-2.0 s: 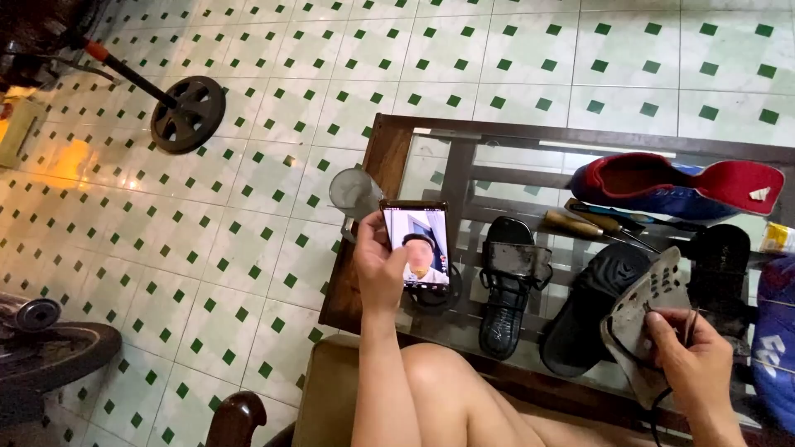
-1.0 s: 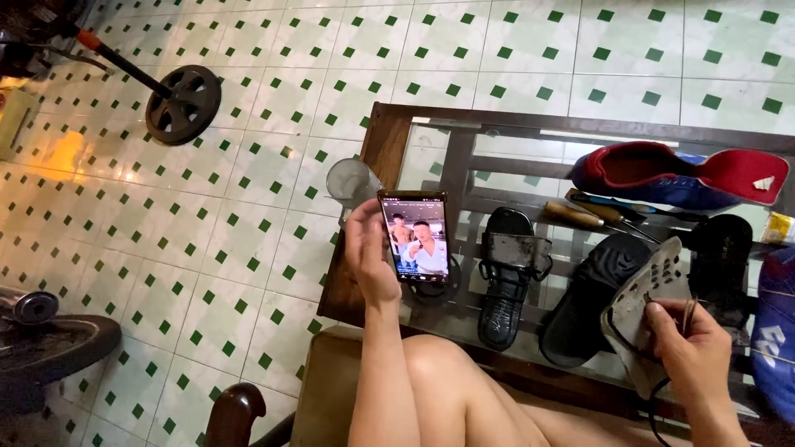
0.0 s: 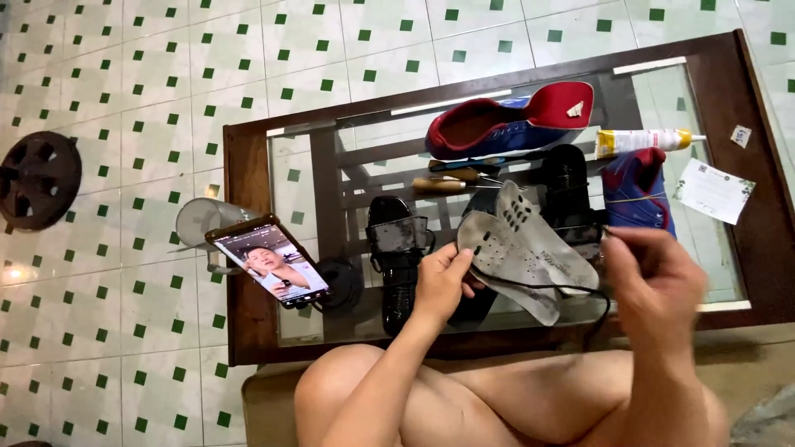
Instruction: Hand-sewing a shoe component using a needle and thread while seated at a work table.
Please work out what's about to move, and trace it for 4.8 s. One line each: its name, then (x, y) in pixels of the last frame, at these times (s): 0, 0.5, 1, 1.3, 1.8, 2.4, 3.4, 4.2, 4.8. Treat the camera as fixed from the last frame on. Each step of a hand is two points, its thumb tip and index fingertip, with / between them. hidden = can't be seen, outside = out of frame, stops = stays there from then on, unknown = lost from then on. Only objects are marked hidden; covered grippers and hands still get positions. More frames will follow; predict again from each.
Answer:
black cord: (578, 289) (567, 318) (491, 287) (523, 312) (520, 245) (521, 262) (527, 243) (527, 231) (527, 227)
small metal tweezers: hidden hidden hidden (559, 279) (595, 234) (523, 304) (507, 286) (509, 280) (535, 268)
left hand: (469, 251)/(476, 267) (458, 254)/(473, 243) (462, 254)/(472, 252) (473, 272)/(477, 244) (474, 261)/(475, 247) (469, 268)/(464, 244) (483, 285)/(487, 261) (476, 277)/(478, 252) (479, 274)/(478, 250)
right hand: (610, 242)/(609, 237) (642, 357)/(627, 342) (497, 307)/(493, 300) (518, 288)/(515, 294) (557, 245)/(550, 249) (494, 300)/(489, 291) (497, 278)/(497, 278) (492, 276)/(494, 271) (510, 273)/(497, 260)

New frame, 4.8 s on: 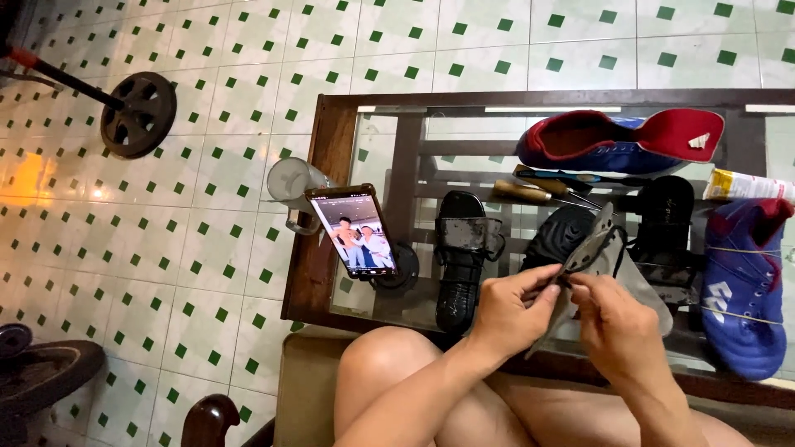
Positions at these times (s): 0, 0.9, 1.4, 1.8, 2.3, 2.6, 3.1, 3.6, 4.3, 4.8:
gray perforated shoe piece: (602, 263) (633, 283) (628, 287) (632, 283) (637, 281) (642, 280) (630, 286) (635, 284) (630, 284) (627, 282)
black cord: (619, 252) (601, 340) (603, 342) (619, 346) (610, 345) (603, 346) (598, 352) (598, 350) (595, 350) (590, 344)
small metal tweezers: (617, 297) (666, 289) (645, 304) (605, 315) (594, 309) (593, 307) (593, 301) (594, 300) (589, 297) (588, 294)
left hand: (555, 289)/(559, 264) (563, 301)/(587, 299) (568, 303)/(591, 304) (571, 304)/(593, 308) (571, 305)/(594, 311) (568, 302)/(590, 313) (568, 301)/(586, 309) (565, 308)/(587, 311) (562, 303)/(583, 307) (557, 303)/(582, 305)
right hand: (586, 296)/(573, 280) (686, 316)/(681, 283) (653, 335)/(652, 302) (629, 342)/(634, 328) (619, 327)/(619, 318) (611, 322)/(609, 313) (605, 316)/(599, 320) (607, 317)/(605, 313) (600, 311)/(594, 320) (601, 306)/(592, 322)

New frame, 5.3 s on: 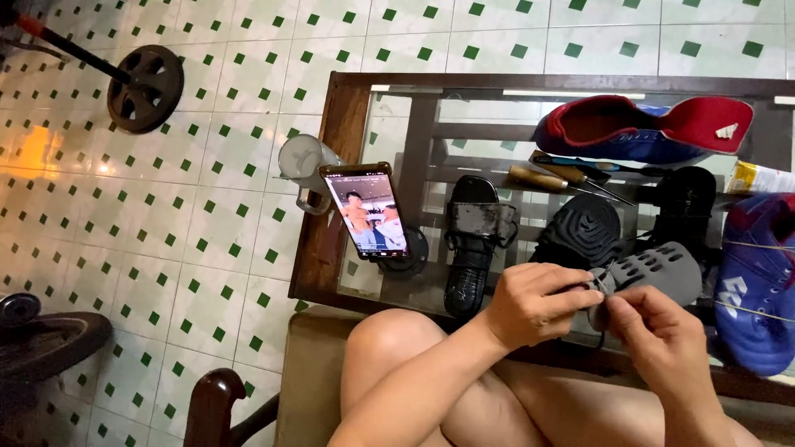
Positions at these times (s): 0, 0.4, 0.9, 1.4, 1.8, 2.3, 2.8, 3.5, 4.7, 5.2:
black cord: (601, 339) (601, 340) (599, 341) (597, 340) (595, 339) (616, 273) (613, 275) stops

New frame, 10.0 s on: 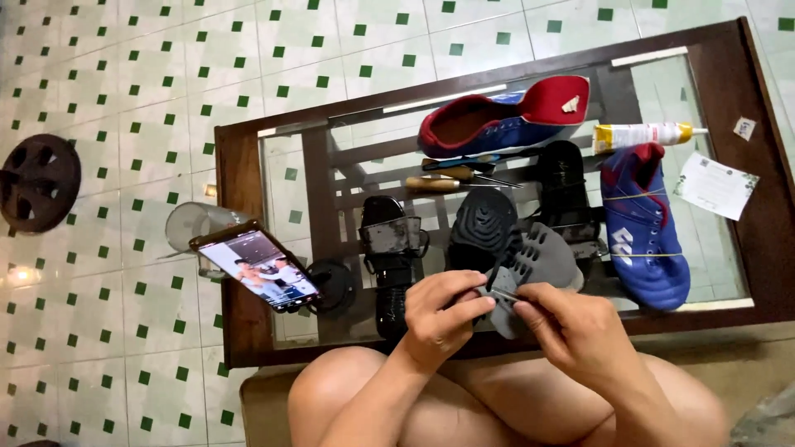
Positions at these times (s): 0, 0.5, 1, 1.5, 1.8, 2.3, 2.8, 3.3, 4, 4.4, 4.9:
gray perforated shoe piece: (534, 271) (537, 272) (529, 266) (519, 268) (515, 270) (522, 271) stops
black cord: (496, 271) (503, 273) (493, 275) (493, 272) (484, 275) (497, 276) (499, 275) (494, 274) (479, 275) stops
small metal tweezers: (504, 296) (503, 295) (498, 293) (493, 293) (486, 297) (488, 298) (482, 295) (482, 296) (491, 290) stops
left hand: (471, 294)/(492, 302) (473, 293)/(495, 299) (479, 297)/(466, 286) (466, 289)/(464, 283) (473, 282)/(480, 301) (468, 286)/(478, 305) (464, 282)/(466, 308) (467, 290)/(483, 295) (473, 293)/(458, 318) (476, 296)/(482, 278) (472, 294)/(487, 290)
right hand: (522, 311)/(519, 298) (520, 306)/(516, 295) (511, 302)/(511, 295) (506, 298)/(505, 296) (496, 300)/(499, 298) (506, 304)/(505, 295) (495, 303)/(500, 292) (506, 297)/(505, 309) (507, 302)/(509, 296) (508, 301)/(509, 308) (506, 304)/(509, 298)

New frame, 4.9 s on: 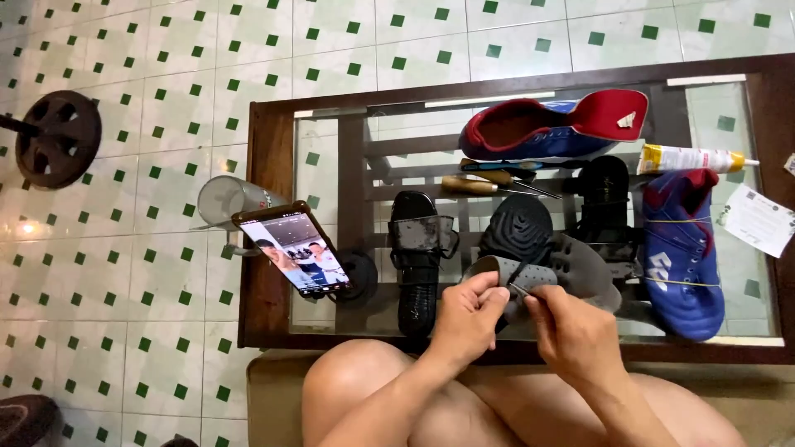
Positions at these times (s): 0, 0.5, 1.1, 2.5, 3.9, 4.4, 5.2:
left hand: (504, 289)/(519, 286) (504, 290)/(509, 271) (500, 290)/(506, 274) (502, 293)/(493, 269) (500, 283)/(510, 273) (499, 286)/(513, 275) (504, 292)/(507, 274)

